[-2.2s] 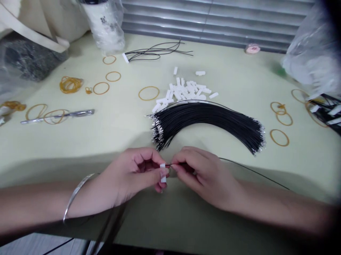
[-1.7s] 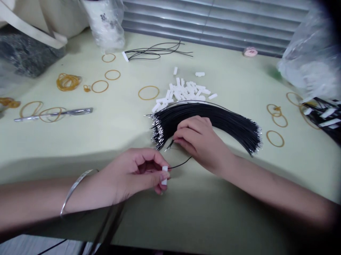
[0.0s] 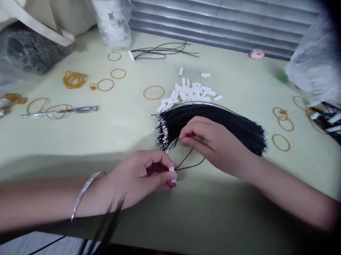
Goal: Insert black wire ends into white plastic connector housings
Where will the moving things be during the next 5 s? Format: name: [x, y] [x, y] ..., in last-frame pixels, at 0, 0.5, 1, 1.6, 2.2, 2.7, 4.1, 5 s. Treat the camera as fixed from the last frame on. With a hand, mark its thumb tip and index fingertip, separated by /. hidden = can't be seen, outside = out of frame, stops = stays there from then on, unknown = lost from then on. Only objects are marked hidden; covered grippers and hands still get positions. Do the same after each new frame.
white plastic connector housing: [173, 175] [172, 174] [170, 166] [170, 169] [171, 176] [169, 169] [167, 160] [168, 161]
black wire with metal terminal: [202, 161] [199, 160] hidden hidden [206, 160] [204, 156] [188, 150] [188, 155]
black wire with metal terminal: [190, 152] [194, 155] [184, 151] [180, 155] [200, 153] [196, 148] [190, 141] [192, 141]
black wire with metal terminal: [175, 142] [179, 140] [183, 159] [180, 160] [198, 159] [195, 154] [185, 148] [187, 149]
small bunch of black wires: hidden hidden hidden hidden hidden [180, 121] [184, 163] [185, 167]
left hand: [178, 173]/[174, 175] [177, 171]/[173, 172] [176, 164]/[172, 166] [176, 167]/[171, 170] [176, 177]/[172, 176] [175, 169]/[171, 169] [170, 158]/[170, 158] [171, 160]/[169, 161]
right hand: [183, 143]/[181, 145] [188, 138]/[185, 141] [192, 161]/[190, 164] [189, 160]/[186, 166] [185, 127]/[179, 124] [187, 121]/[184, 121] [193, 164]/[191, 173] [194, 166]/[200, 181]

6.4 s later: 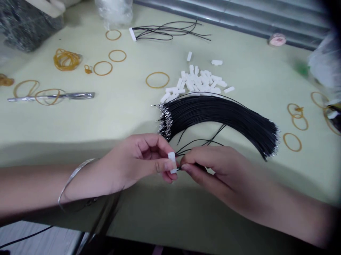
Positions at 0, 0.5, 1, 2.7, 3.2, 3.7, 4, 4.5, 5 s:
white plastic connector housing: [172, 162] [172, 165] [172, 168] hidden [167, 160] [164, 178] [168, 195] [167, 170] [169, 169]
small bunch of black wires: [180, 169] [182, 170] [179, 172] hidden [227, 166] [210, 184] [209, 191] [204, 178] [201, 180]
left hand: [178, 164]/[173, 161] [177, 170]/[174, 160] [177, 175]/[176, 165] unknown
right hand: [188, 167]/[188, 179] [185, 166]/[189, 178] [182, 172]/[178, 184] [255, 160]/[269, 172] unknown

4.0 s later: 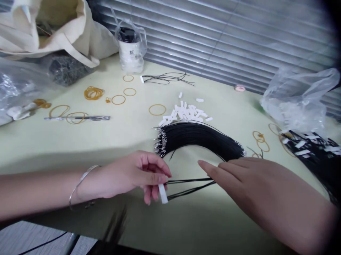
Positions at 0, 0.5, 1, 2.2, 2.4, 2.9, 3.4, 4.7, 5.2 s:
white plastic connector housing: [163, 193] [163, 177] [164, 177] [164, 167] stops
small bunch of black wires: [192, 191] [189, 182] [187, 185] [179, 175] [179, 175] [182, 176] [183, 177] [180, 177] [180, 176]
left hand: [172, 178]/[169, 177] [167, 178]/[165, 171] [168, 180]/[168, 175] [168, 168]/[168, 161] stops
right hand: [240, 184]/[206, 171] [197, 189]/[194, 168] [174, 136]/[173, 139] [184, 163]/[183, 168] [184, 164]/[182, 169] [184, 162]/[186, 171] [182, 163]/[188, 173] [183, 167]/[187, 175] [181, 165]/[181, 173]

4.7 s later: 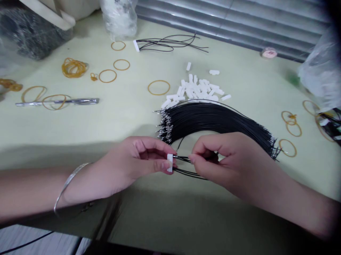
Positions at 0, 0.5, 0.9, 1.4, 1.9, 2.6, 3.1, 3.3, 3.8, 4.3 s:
white plastic connector housing: [170, 163] [169, 162] [168, 162] [169, 162] [168, 167] [168, 171] [168, 162] [168, 163] [168, 166] [167, 163]
small bunch of black wires: [192, 175] [191, 174] [189, 172] [194, 174] [188, 175] [184, 179] [193, 175] [191, 177] [184, 177] [194, 177]
small bunch of black wires: [185, 158] [182, 156] [181, 155] [180, 155] [177, 159] [174, 162] [180, 153] [178, 154] [176, 159] [196, 151]
left hand: [175, 164]/[176, 155] [174, 163]/[177, 154] [173, 163]/[176, 155] [172, 155]/[177, 154] [171, 164]/[173, 158] [170, 168]/[170, 163] [171, 156]/[176, 152] [170, 157]/[176, 154] [170, 164]/[171, 159] [173, 157]/[173, 155]
right hand: [194, 161]/[200, 172] [192, 159]/[192, 169] [193, 158]/[190, 166] [189, 155]/[186, 162] [184, 159]/[184, 167] [177, 162]/[178, 171] [190, 152]/[189, 157] [186, 154]/[185, 158] [184, 163]/[182, 172] [204, 155]/[202, 165]

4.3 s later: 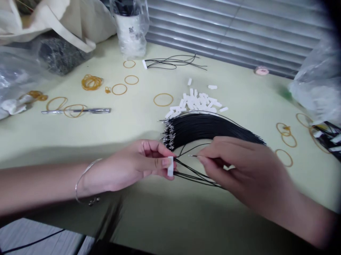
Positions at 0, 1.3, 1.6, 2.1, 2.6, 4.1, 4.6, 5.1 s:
white plastic connector housing: [170, 166] [174, 171] [175, 177] [172, 164] [172, 168] [170, 160] stops
small bunch of black wires: [196, 157] [191, 166] [198, 175] hidden hidden hidden hidden hidden
left hand: [176, 161]/[176, 160] [179, 176]/[179, 166] [179, 185]/[179, 174] [177, 166]/[176, 158] [176, 170]/[174, 162] [173, 162]/[172, 153] [174, 161]/[173, 153] [176, 162]/[173, 154]
right hand: [203, 160]/[201, 169] [192, 149]/[190, 154] [185, 131]/[183, 132] [199, 165]/[199, 169] [192, 163]/[192, 169] [208, 164]/[205, 172] [205, 165]/[207, 175] [205, 169]/[208, 179]

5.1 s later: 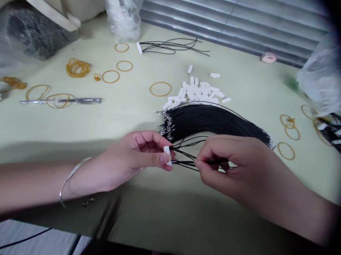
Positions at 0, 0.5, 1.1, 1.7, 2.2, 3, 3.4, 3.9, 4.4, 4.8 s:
small bunch of black wires: [189, 162] [187, 163] [210, 122] [200, 142] [189, 163] [189, 164] [188, 165] [176, 165] hidden hidden
black wire with metal terminal: hidden hidden hidden hidden hidden hidden hidden hidden [196, 111] [184, 161]
left hand: [173, 158]/[170, 149] [172, 158]/[171, 149] [174, 164]/[172, 155] [172, 160]/[172, 150] [172, 160]/[172, 151] [172, 161]/[172, 151] [172, 161]/[172, 151] [173, 159]/[171, 152] [173, 161]/[171, 152] [171, 154]/[171, 146]
right hand: [205, 164]/[209, 175] [202, 164]/[203, 174] [216, 124]/[215, 128] [209, 141]/[212, 152] [204, 163]/[205, 174] [205, 166]/[204, 175] [202, 168]/[199, 175] [186, 165]/[184, 173] [207, 114]/[202, 117] [194, 164]/[194, 173]

